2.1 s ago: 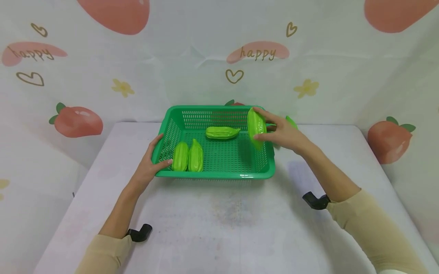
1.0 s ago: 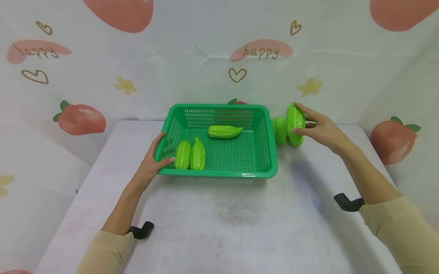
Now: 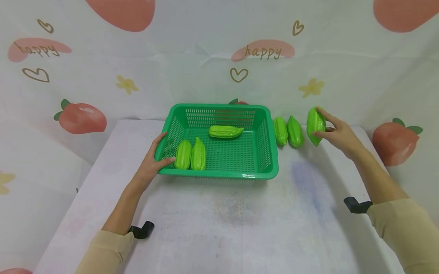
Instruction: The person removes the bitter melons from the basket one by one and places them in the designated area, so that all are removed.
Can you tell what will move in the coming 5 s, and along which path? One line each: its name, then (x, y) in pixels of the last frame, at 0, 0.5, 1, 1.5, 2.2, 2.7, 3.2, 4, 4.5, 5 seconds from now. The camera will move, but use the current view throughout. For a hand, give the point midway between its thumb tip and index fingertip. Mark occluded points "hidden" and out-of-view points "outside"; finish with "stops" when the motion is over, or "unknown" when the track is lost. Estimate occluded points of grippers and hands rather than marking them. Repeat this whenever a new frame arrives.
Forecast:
green bitter melon: (316, 126) (315, 128) (315, 130) (312, 133) stops
right hand: (315, 119) (315, 121) (315, 124) (312, 128) (311, 130) (319, 126) (320, 124) (306, 121) (292, 120) (277, 118)

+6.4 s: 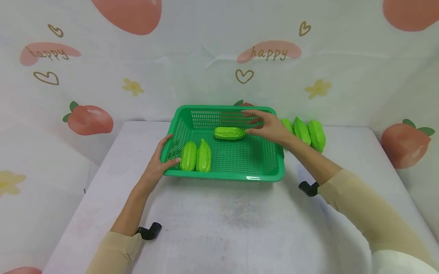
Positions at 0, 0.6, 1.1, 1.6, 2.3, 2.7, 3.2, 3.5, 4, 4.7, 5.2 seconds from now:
green bitter melon: (230, 133) (230, 133) (230, 133) (229, 133) (227, 134) (227, 136) (227, 132) (229, 129) (237, 124) (259, 124) (269, 127)
right hand: (243, 122) (234, 124) (229, 126) (224, 130) (223, 134) (223, 135) (224, 130) (225, 127) (235, 122) (257, 122) (269, 124)

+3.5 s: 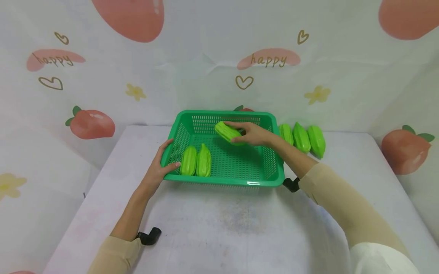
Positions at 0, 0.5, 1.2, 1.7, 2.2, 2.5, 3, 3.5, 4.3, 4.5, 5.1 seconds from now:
green bitter melon: (229, 133) (237, 129) (258, 128) (268, 132) (285, 137) (291, 141) (295, 154) (296, 166) (295, 170) (295, 170) (291, 169)
right hand: (225, 131) (235, 127) (257, 126) (268, 129) (286, 133) (293, 137) (298, 150) (298, 162) stops

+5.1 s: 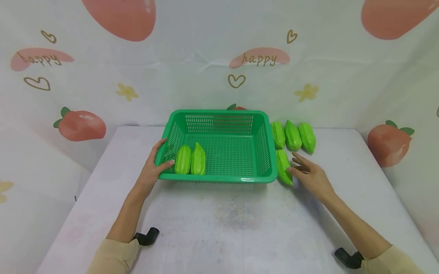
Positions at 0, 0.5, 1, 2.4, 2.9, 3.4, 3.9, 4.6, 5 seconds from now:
right hand: (291, 160) (291, 146) (275, 138) (224, 146) (212, 148) (204, 151) (196, 154) (190, 159) (192, 159)

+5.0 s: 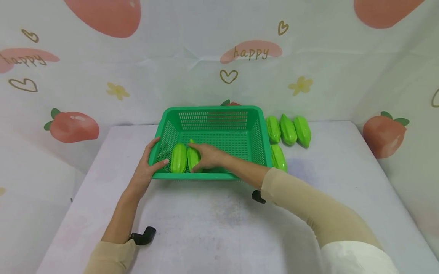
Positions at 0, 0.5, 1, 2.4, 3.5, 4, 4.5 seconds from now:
green bitter melon: (193, 157) (198, 154) (201, 149) (225, 139) (254, 135) (269, 136) (281, 142)
right hand: (186, 158) (190, 154) (193, 148) (219, 138) (250, 133) (266, 132) (280, 137)

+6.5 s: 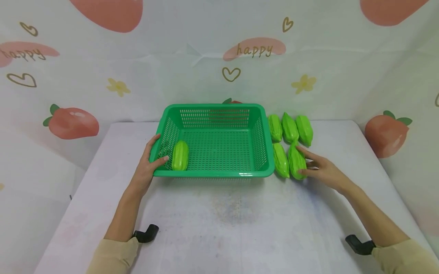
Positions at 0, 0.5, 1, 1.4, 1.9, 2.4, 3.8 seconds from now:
right hand: (298, 158) (296, 159) (299, 157) (301, 152) (297, 146) (286, 141) (242, 135)

